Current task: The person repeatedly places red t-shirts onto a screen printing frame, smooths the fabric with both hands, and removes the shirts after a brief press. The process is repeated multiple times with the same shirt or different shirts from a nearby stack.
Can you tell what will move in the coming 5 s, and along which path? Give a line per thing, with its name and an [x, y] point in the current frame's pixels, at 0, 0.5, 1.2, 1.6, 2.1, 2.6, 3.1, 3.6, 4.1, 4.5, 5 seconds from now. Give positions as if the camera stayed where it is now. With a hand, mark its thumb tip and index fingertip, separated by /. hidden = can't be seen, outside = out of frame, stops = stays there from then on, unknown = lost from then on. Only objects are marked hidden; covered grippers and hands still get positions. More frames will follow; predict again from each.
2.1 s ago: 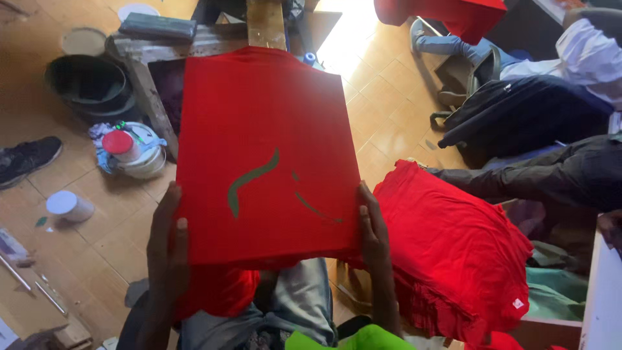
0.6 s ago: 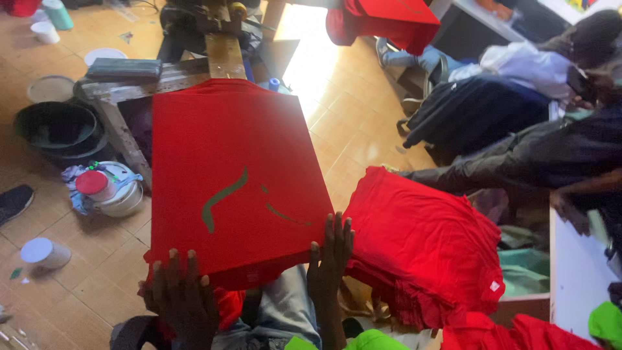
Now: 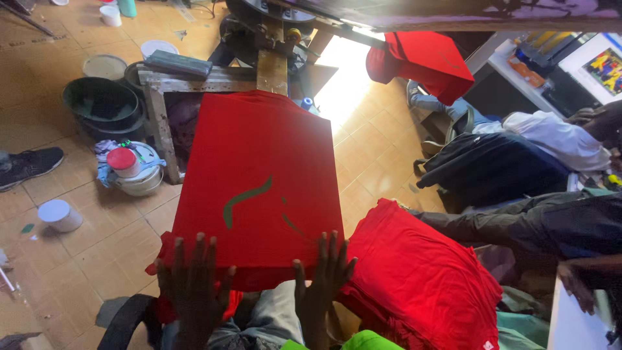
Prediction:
red t-shirt with green print on a platen: [260, 190] [265, 189] [264, 188] [262, 183] [259, 186] [168, 166] outside stops
red t-shirt with green print on a platen: [423, 60] [423, 60] [423, 60] [423, 60] [423, 60] [423, 60] [423, 60] [358, 178] [293, 187] [284, 188] [275, 200]
rotating screen printing carousel: [274, 21] [274, 21] [274, 21] [274, 21] [285, 30] [294, 25] [304, 35] [320, 58] [307, 64] [314, 45] [314, 45]
left hand: [231, 268]/[213, 241] [179, 255]/[171, 225] [177, 240]/[174, 216] [186, 269]/[187, 234] [200, 241]/[197, 221] [170, 247]/[159, 224] [210, 240]/[209, 228] [251, 250]/[254, 234] [286, 249]/[269, 209] [271, 245]/[262, 204] [279, 159]/[281, 143]
right hand: [296, 259]/[322, 235] [341, 248]/[353, 229] [339, 239]/[344, 219] [337, 254]/[338, 234] [318, 236]/[331, 216] [295, 261]/[287, 231] [304, 256]/[304, 237] [344, 262]/[345, 245] [330, 246]/[340, 222] [325, 242]/[327, 215] [295, 165]/[289, 146]

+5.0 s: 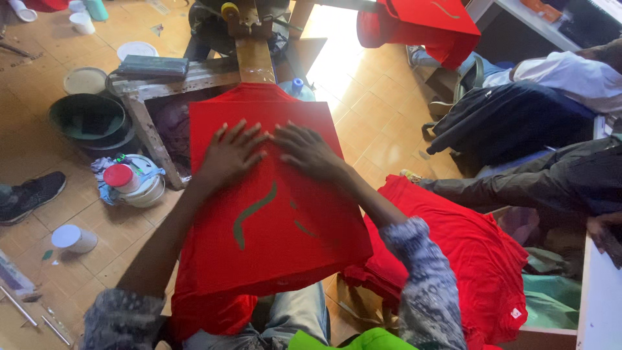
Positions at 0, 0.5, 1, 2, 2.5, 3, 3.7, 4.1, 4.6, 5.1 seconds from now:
red t-shirt with green print on a platen: [270, 194] [268, 194] [260, 188] [253, 187] [247, 187] [247, 191] [259, 192] [260, 192] [248, 192] [241, 193]
left hand: [264, 154]/[264, 135] [241, 111]/[238, 94] [209, 185]/[194, 162] [182, 258]/[172, 235] [178, 258]/[174, 238] [199, 261]/[186, 226] [218, 111]/[201, 95] [212, 132]/[193, 113] [214, 261]/[194, 227] [211, 257]/[204, 224]
right hand: [281, 159]/[272, 139] [286, 108]/[290, 95] [323, 182]/[330, 157] [247, 264]/[263, 222] [328, 259]/[337, 234] [327, 245]/[330, 219] [290, 114]/[293, 97] [293, 128]/[301, 108] [313, 237]/[321, 206] [307, 236]/[316, 207]

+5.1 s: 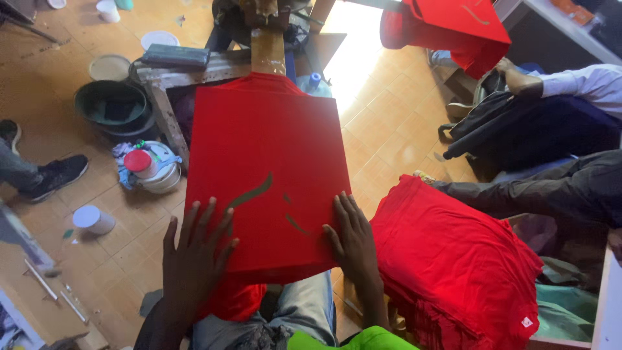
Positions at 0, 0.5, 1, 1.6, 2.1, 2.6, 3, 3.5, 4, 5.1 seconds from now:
red t-shirt with green print on a platen: [265, 180] [264, 181] [245, 180] outside stops
red t-shirt with green print on a platen: [449, 27] [449, 27] [449, 27] [449, 27] [381, 164] [284, 177] [278, 175] [271, 181] [268, 187] [268, 178]
rotating screen printing carousel: [266, 8] [266, 8] outside outside [297, 9] [279, 30] outside stops
left hand: [233, 240]/[229, 207] [238, 238]/[224, 202] [207, 228]/[198, 204] [226, 235]/[225, 211] [280, 241]/[279, 217] [277, 244]/[266, 205] [270, 242]/[259, 205] [250, 212]/[248, 182] [273, 122]/[272, 101] [224, 238]/[204, 207]
right hand: [326, 227]/[336, 199] [319, 215]/[332, 195] [300, 234]/[311, 199] [287, 254]/[289, 226] [339, 245]/[339, 225] [329, 251]/[326, 222] [305, 230]/[303, 196] [312, 199]/[312, 168] [275, 126]/[272, 105] [319, 234]/[335, 203]

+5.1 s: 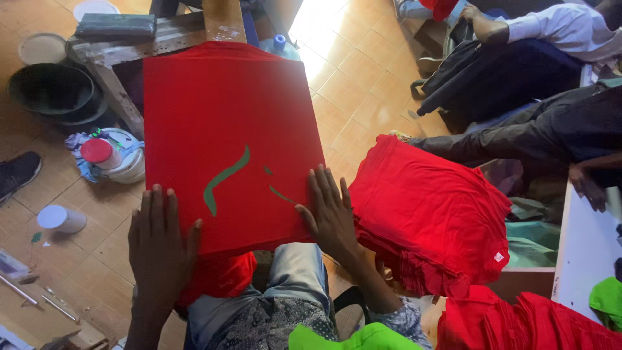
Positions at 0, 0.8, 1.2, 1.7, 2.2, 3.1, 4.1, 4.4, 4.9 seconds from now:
red t-shirt with green print on a platen: [233, 154] [227, 162] [233, 161] [232, 159] [221, 164] [223, 163] [221, 158] stops
left hand: [198, 223]/[170, 193] [197, 197]/[182, 164] [187, 97]/[174, 73] [179, 77]/[168, 57] [188, 209]/[178, 179] [210, 215]/[200, 181] [208, 218]/[196, 183] [203, 216]/[191, 185] [200, 214]/[183, 183]
right hand: [298, 206]/[311, 172] [283, 194]/[289, 159] [262, 102]/[263, 75] [260, 77]/[266, 55] [281, 185]/[288, 156] [280, 196]/[290, 163] [275, 202]/[280, 171] [274, 200]/[279, 171] [272, 200]/[282, 164]

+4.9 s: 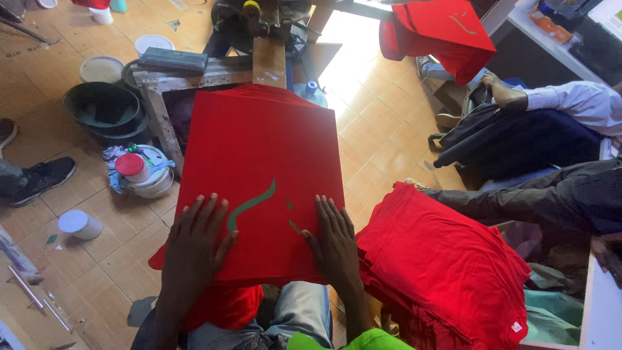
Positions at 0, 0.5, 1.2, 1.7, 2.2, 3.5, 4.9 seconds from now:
red t-shirt with green print on a platen: [262, 187] [263, 186] [114, 170] outside stops
red t-shirt with green print on a platen: [439, 33] [439, 33] [439, 33] [439, 33] [318, 180] [277, 194] [278, 183]
rotating screen printing carousel: [267, 8] [267, 8] [288, 5] [291, 17] [325, 50] [321, 21] [321, 21]
left hand: [234, 236]/[224, 204] [229, 235]/[220, 205] [200, 234]/[174, 201] [264, 246]/[252, 208] [314, 256]/[312, 224] [267, 124]/[267, 104] [265, 245]/[247, 212]
right hand: [304, 231]/[317, 198] [303, 231]/[313, 202] [280, 260]/[281, 224] [324, 252]/[332, 224] [363, 242]/[363, 220] [273, 130]/[269, 106] [330, 234]/[348, 203]

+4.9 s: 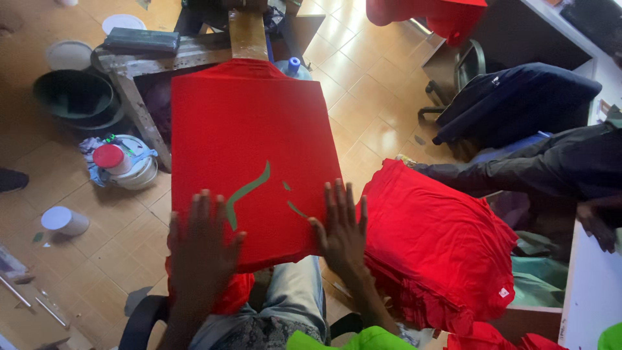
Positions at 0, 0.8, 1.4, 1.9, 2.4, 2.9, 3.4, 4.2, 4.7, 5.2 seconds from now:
red t-shirt with green print on a platen: [255, 167] [251, 173] [245, 175] [243, 176] [244, 175] [240, 180] [237, 183] [234, 178] [235, 183] [238, 183]
left hand: [242, 233]/[219, 201] [235, 243]/[218, 202] [222, 187]/[213, 155] [231, 106]/[230, 87] [226, 106]/[223, 87] [214, 132]/[211, 109] [201, 230]/[189, 192] [232, 230]/[217, 194] [228, 226]/[214, 190] [230, 226]/[219, 194]
right hand: [311, 218]/[328, 185] [299, 233]/[312, 194] [282, 153]/[283, 125] [267, 97]/[273, 78] [264, 99]/[272, 78] [275, 125]/[279, 101] [299, 207]/[308, 175] [290, 222]/[296, 192] stops

